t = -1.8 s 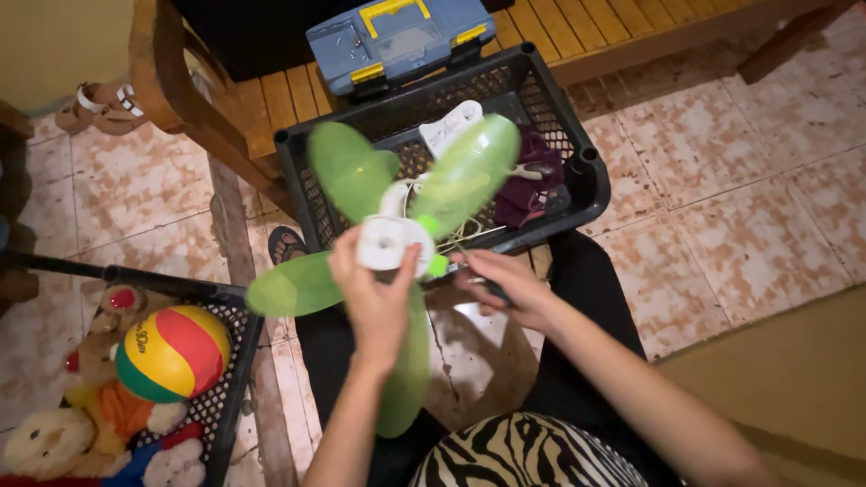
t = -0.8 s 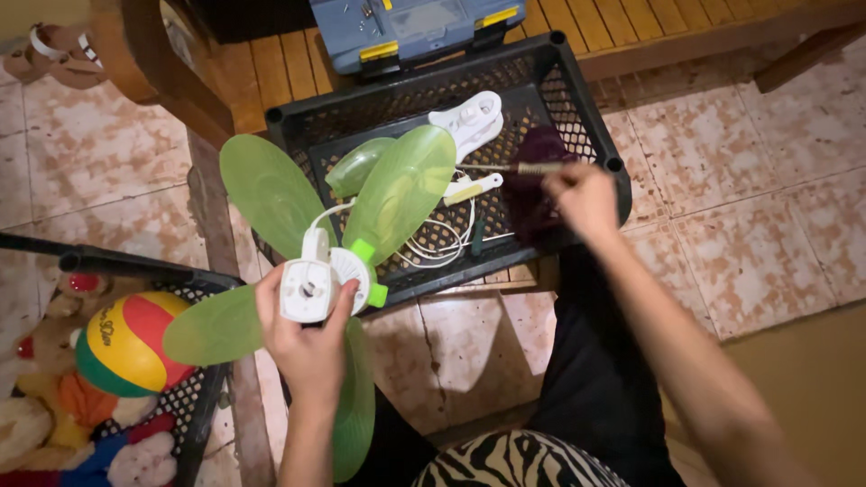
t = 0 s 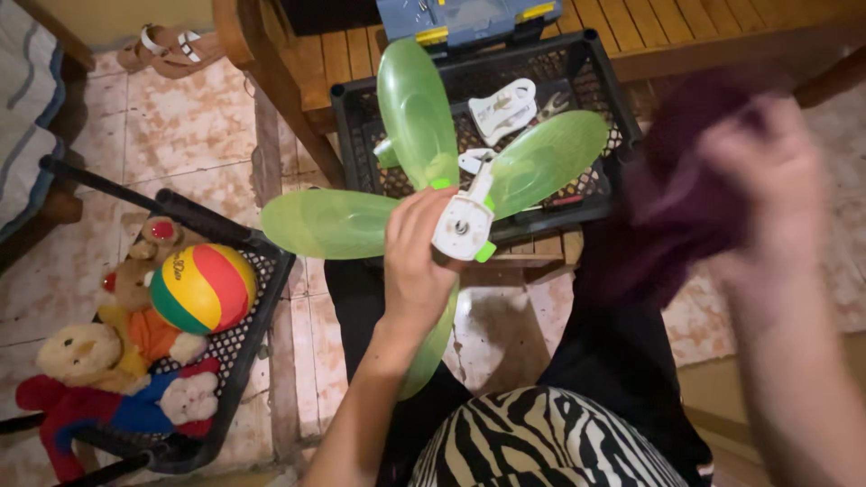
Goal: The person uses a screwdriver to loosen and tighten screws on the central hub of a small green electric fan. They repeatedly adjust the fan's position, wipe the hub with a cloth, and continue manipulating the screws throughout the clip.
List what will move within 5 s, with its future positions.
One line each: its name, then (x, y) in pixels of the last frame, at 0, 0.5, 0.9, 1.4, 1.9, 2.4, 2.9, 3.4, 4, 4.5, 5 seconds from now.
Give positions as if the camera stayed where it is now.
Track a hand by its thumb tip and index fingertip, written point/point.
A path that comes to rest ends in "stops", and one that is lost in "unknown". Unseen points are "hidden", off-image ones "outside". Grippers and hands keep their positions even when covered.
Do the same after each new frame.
small electric fan with green blades: (457, 223) (461, 231) (469, 235) (469, 239) (477, 251) (488, 255) (482, 257) (484, 256) (487, 250) stops
dark purple cloth: (683, 189) (488, 245) (555, 252) (508, 251) (509, 292) (559, 284) (523, 272) (521, 294) (522, 301) (524, 294) (519, 289)
left hand: (471, 245)/(452, 198) (497, 257)/(471, 204) (487, 261)/(472, 211) (482, 252)/(479, 225) (503, 270)/(492, 241) (506, 283)/(494, 245) (503, 266)/(489, 242) (503, 266)/(492, 242) (487, 263)/(482, 233) (479, 253)/(475, 232) (489, 252)/(481, 233)
right hand: (707, 135)/(724, 92) (478, 275)/(488, 246) (582, 178)/(569, 172) (501, 275)/(481, 242) (510, 288)/(480, 252) (554, 232)/(547, 219) (517, 281)/(513, 259) (532, 276)/(520, 255) (525, 246)/(521, 240) (519, 253)/(521, 246) (496, 259)/(511, 243)

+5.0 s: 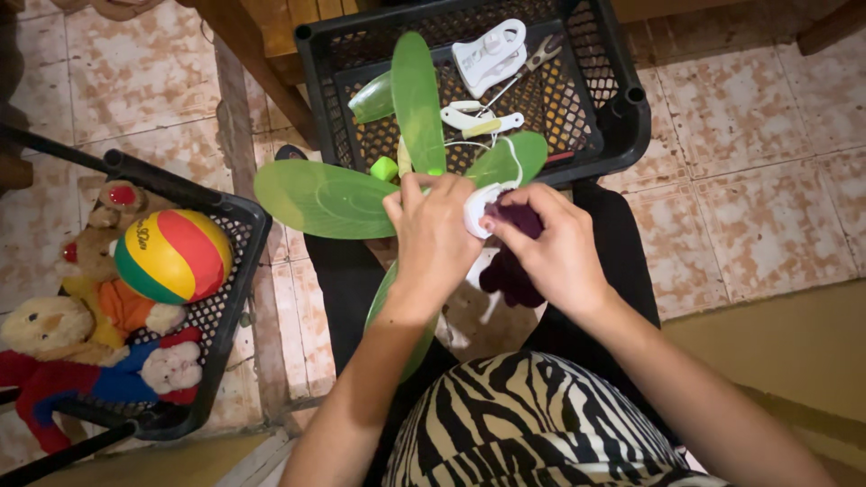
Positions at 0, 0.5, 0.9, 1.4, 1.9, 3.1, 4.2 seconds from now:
small electric fan with green blades: (474, 211) (476, 211) (480, 213) (483, 218) (481, 216) (482, 217) (489, 224)
dark purple cloth: (514, 254) (532, 249) (515, 225) (516, 223) (536, 259) (602, 252) (556, 268)
left hand: (484, 216)/(474, 195) (498, 233)/(486, 193) (502, 233)/(491, 206) (507, 238)/(494, 209) (499, 239)/(492, 198) (501, 248)/(499, 199) (516, 242)/(506, 203)
right hand: (491, 223)/(507, 206) (514, 229)/(503, 196) (517, 249)/(484, 210) (516, 244)/(490, 216) (518, 228)/(506, 193) (654, 187)/(643, 188) (520, 266)/(518, 198)

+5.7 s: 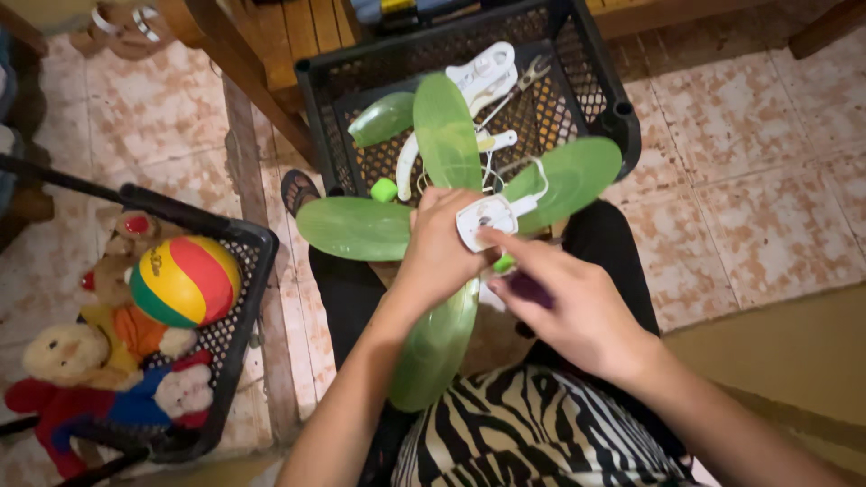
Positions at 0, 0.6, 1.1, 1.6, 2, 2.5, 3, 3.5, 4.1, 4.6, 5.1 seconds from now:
small electric fan with green blades: (479, 225) (475, 227) (482, 219) (483, 218) (473, 212) (466, 209) (462, 207) (455, 213) (399, 208) (336, 219) (391, 192)
dark purple cloth: (530, 288) (511, 246) (535, 287) (502, 248) (562, 258) (541, 230) (530, 258) (505, 245) (476, 231) (410, 235) (483, 228)
left hand: (497, 248)/(490, 211) (497, 238)/(490, 209) (497, 244)/(491, 205) (488, 227)/(493, 204) (490, 234)/(480, 199) (489, 223)/(475, 188) (488, 220)/(473, 186) (482, 226)/(464, 188) (422, 210)/(411, 185) (357, 212)/(338, 190) (415, 187)/(376, 169)
right hand: (500, 293)/(492, 235) (525, 262)/(512, 220) (545, 256)/(537, 218) (508, 268)/(493, 227) (609, 200)/(594, 192) (527, 220)/(530, 195) (532, 233)/(520, 220) (501, 247)/(495, 217) (463, 239)/(463, 213) (414, 251)/(400, 226) (462, 194)/(457, 183)

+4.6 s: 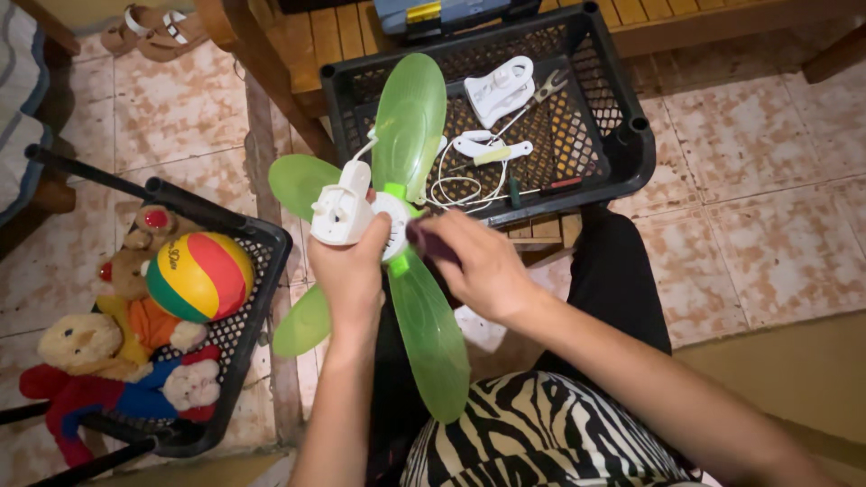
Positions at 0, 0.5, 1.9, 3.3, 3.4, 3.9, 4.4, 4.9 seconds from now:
small electric fan with green blades: (363, 221) (418, 197) (466, 207) (452, 202) (458, 207) (455, 198) (465, 164) (491, 170)
dark purple cloth: (432, 241) (502, 239) (542, 211) (547, 116) stops
small metal screw: hidden hidden hidden hidden hidden hidden (534, 77) (520, 162)
left hand: (384, 215)/(366, 192) (443, 193)/(405, 173) (436, 216)/(462, 201) (431, 204)/(446, 199) (436, 208)/(446, 204) (434, 202)/(450, 198) (448, 178)/(456, 173) (464, 186)/(457, 160)
right hand: (438, 256)/(426, 230) (489, 202)/(483, 192) (530, 217)/(516, 196) outside (442, 1)/outside outside (535, 77)/(537, 65) (549, 170)/(530, 151)

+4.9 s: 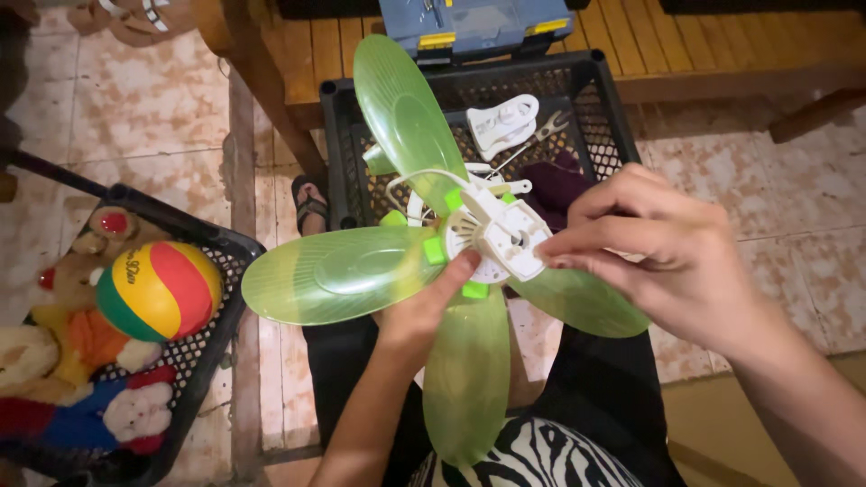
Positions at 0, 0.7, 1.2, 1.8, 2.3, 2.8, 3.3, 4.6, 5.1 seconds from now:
small electric fan with green blades: (498, 241) (501, 237) (505, 228) (508, 227) (507, 224) (442, 213) (315, 250) (476, 235) (479, 237)
screwdriver with dark green handle: (512, 235) (512, 235) (512, 235) (512, 235) (512, 235) (512, 235) (512, 235) (672, 190) (646, 207)
small metal screw: (540, 253) (540, 255) (547, 230) (548, 235) (545, 216) hidden hidden (517, 251) (511, 257)
left hand: (471, 259)/(460, 222) (476, 253)/(460, 217) (477, 247)/(467, 215) (482, 242)/(481, 214) (481, 241)/(487, 220) (415, 239)/(420, 213) (299, 265)/(315, 242) (439, 256)/(439, 227) (444, 258)/(454, 233)
right hand: (569, 264)/(554, 245) (555, 266)/(544, 246) (562, 241)/(554, 227) (561, 246)/(554, 230) (567, 227)/(554, 209) (707, 126)/(692, 113) (538, 218)/(530, 211) (689, 195)/(681, 167) (666, 205)/(672, 157)

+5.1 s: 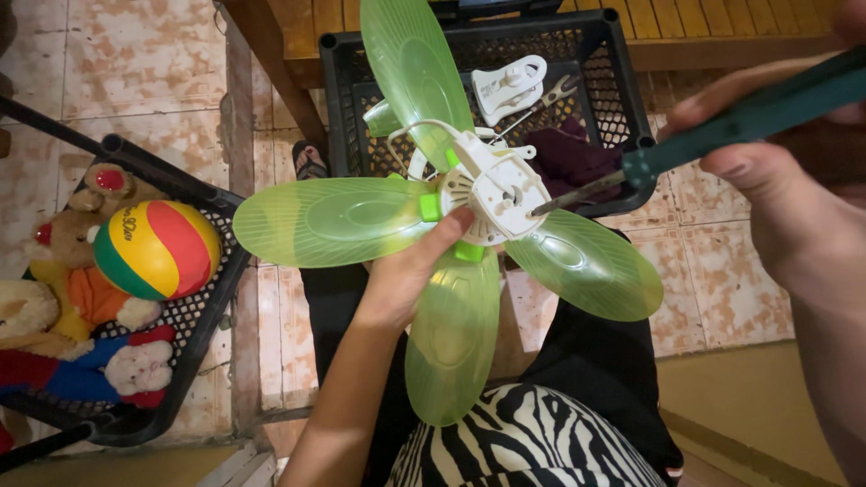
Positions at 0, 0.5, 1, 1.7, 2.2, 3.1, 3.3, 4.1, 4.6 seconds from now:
small electric fan with green blades: (492, 199) (489, 194) (480, 188) (465, 198) (466, 196) (469, 199) (469, 198) (453, 202) (467, 204)
screwdriver with dark green handle: (704, 141) (689, 138) (592, 141) (561, 135) (574, 143) (577, 156) (582, 150) (550, 201) (594, 174)
small metal screw: (530, 214) (529, 208) (517, 192) (503, 196) (506, 196) (502, 201) (506, 200) (488, 207) hidden
left hand: (456, 218)/(465, 195) (460, 213)/(456, 185) (457, 206)/(461, 187) (444, 212)/(448, 200) (446, 213)/(449, 197) (449, 214)/(447, 199) (447, 217)/(451, 204) (437, 218)/(426, 195) (448, 215)/(455, 206)
right hand: (706, 156)/(717, 104) (683, 165)/(735, 70) (659, 107)/(647, 69) (577, 147)/(573, 101) (587, 159)/(584, 106) (604, 180)/(655, 133) (578, 188)/(587, 106) (559, 194)/(584, 189) (607, 198)/(584, 165)

